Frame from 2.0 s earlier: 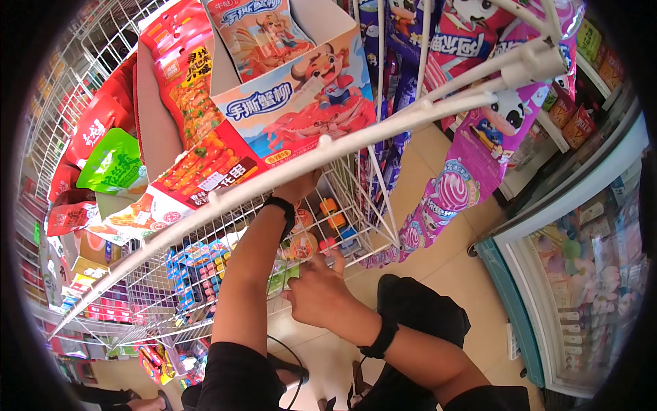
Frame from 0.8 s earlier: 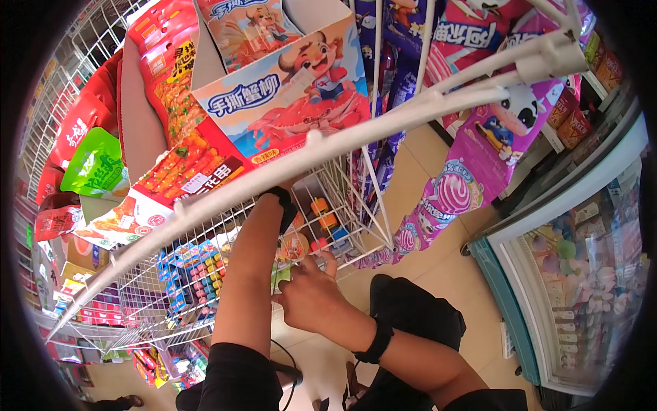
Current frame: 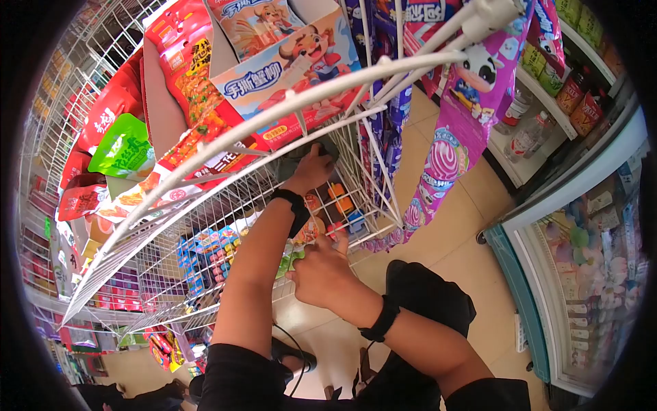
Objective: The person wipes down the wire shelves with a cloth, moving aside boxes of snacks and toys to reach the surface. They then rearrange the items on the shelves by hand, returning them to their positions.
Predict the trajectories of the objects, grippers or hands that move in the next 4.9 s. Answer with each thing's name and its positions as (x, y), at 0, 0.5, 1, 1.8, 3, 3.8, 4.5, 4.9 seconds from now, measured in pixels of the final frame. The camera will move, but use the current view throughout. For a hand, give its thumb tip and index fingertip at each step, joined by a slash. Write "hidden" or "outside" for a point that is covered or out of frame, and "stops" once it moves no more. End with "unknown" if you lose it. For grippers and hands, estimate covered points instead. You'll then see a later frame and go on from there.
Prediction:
dark gray-green cleaning cloth: (302, 157) (299, 155) (305, 151) hidden (306, 148) (296, 157) (311, 156) (321, 155)
left hand: (330, 163)/(330, 158) (329, 157)/(326, 149) (328, 163)/(328, 158) (318, 136)/(318, 137) (325, 155)/(328, 141) (284, 138)/(286, 131) (314, 141)/(321, 136) (324, 174)/(337, 162)

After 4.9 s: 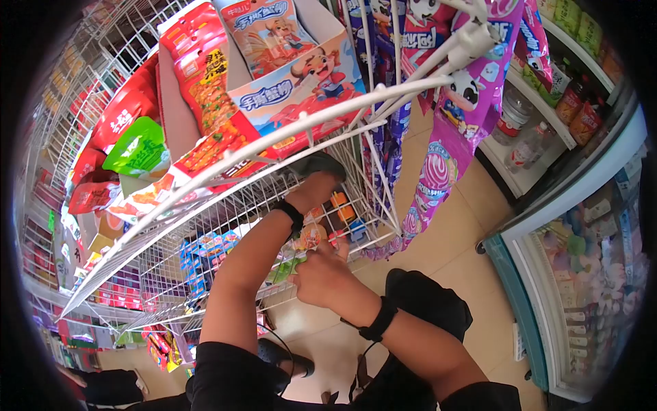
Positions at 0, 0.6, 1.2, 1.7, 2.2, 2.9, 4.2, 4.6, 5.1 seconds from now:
left hand: (325, 184)/(338, 173) (232, 152)/(233, 134) (308, 150)/(314, 137) (315, 152)/(321, 138) (317, 150)/(322, 136) (311, 159)/(316, 147) (311, 145)/(312, 139) (306, 142)/(308, 135) (292, 144)/(293, 138)

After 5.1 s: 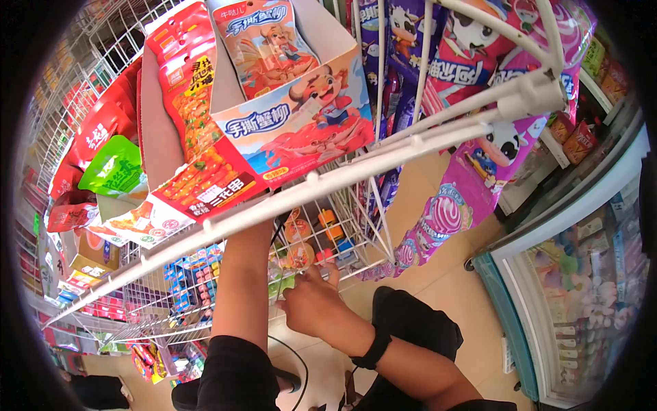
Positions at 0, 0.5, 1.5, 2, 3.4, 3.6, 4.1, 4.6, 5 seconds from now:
dark gray-green cleaning cloth: hidden hidden hidden hidden (271, 188) (278, 191) (295, 199) (303, 193) (310, 189)
left hand: (283, 157)/(284, 150) (319, 158)/(321, 151) (315, 159)/(319, 152) (283, 162)/(288, 153) (251, 152)/(248, 154) (290, 161)/(286, 161) (311, 219)/(316, 204) (301, 167)/(299, 152) (307, 170)/(302, 170)
right hand: (285, 301)/(295, 300) (284, 302)/(281, 281) (284, 302)/(286, 286) (283, 302)/(294, 301) stops

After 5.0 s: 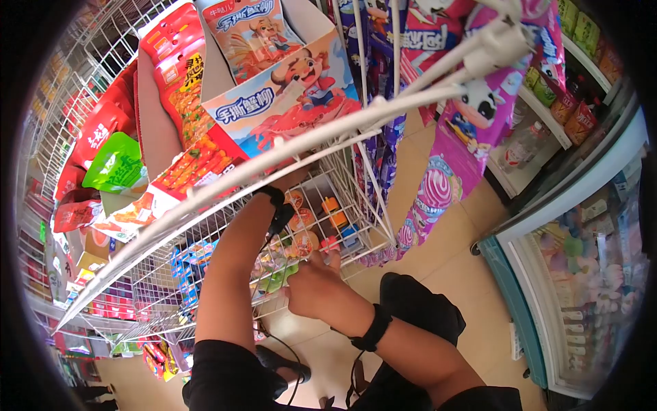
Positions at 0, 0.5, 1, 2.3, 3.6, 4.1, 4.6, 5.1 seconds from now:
dark gray-green cleaning cloth: (311, 177) (318, 172) (324, 173) (263, 208) (263, 208) (262, 217) (311, 170) (300, 194)
left hand: (308, 159)/(303, 160) (323, 169)/(324, 163) (330, 166)/(328, 162) (178, 312)/(183, 315) (185, 294)/(183, 285) (212, 315)/(197, 293) (221, 319)/(207, 296) (223, 312)/(223, 306)
right hand: (288, 290)/(301, 288) (287, 289)/(300, 290) (287, 290)/(301, 287) outside (214, 331)/(207, 321) (256, 221)/(250, 195) (281, 128)/(287, 105) (277, 200)/(279, 181)

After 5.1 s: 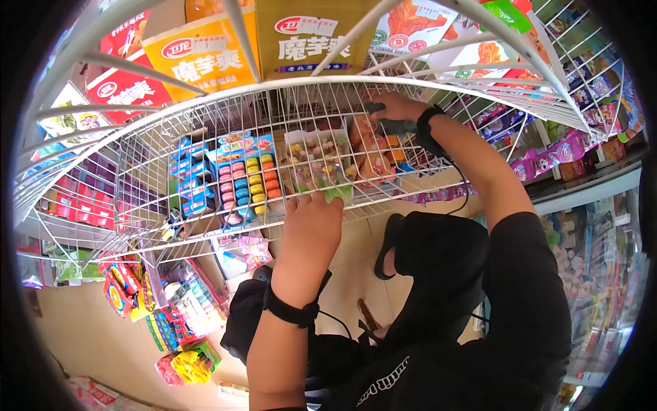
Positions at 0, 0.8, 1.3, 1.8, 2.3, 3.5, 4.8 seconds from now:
dark gray-green cleaning cloth: (390, 120) (384, 110) (380, 103) (387, 104) (394, 106) hidden (362, 88)
left hand: (334, 211)/(331, 203) (338, 210)/(329, 208) (339, 212)/(330, 211) (335, 211)/(328, 210) (337, 211)/(331, 210) (336, 204)/(330, 200) (359, 203)/(321, 199)
right hand: (373, 116)/(373, 100) (384, 74)/(395, 64) (375, 109)/(375, 94) (394, 74)/(395, 63) (387, 100)/(383, 86) (354, 69)/(358, 58) (362, 73)/(358, 61)

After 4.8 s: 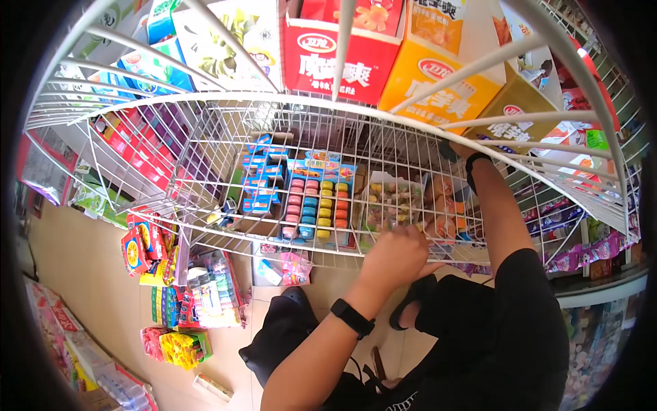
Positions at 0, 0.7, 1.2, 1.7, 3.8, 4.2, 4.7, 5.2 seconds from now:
dark gray-green cleaning cloth: (448, 151) (447, 154) (453, 159) (449, 164) (438, 166) (441, 177) (435, 178) (455, 175)
right hand: (452, 137)/(451, 124) (450, 135)/(448, 119) (459, 143)/(458, 133) (455, 155)/(455, 144) (435, 130)/(438, 123) (439, 165)/(438, 151) (436, 144)/(437, 139) (457, 139)/(461, 135)

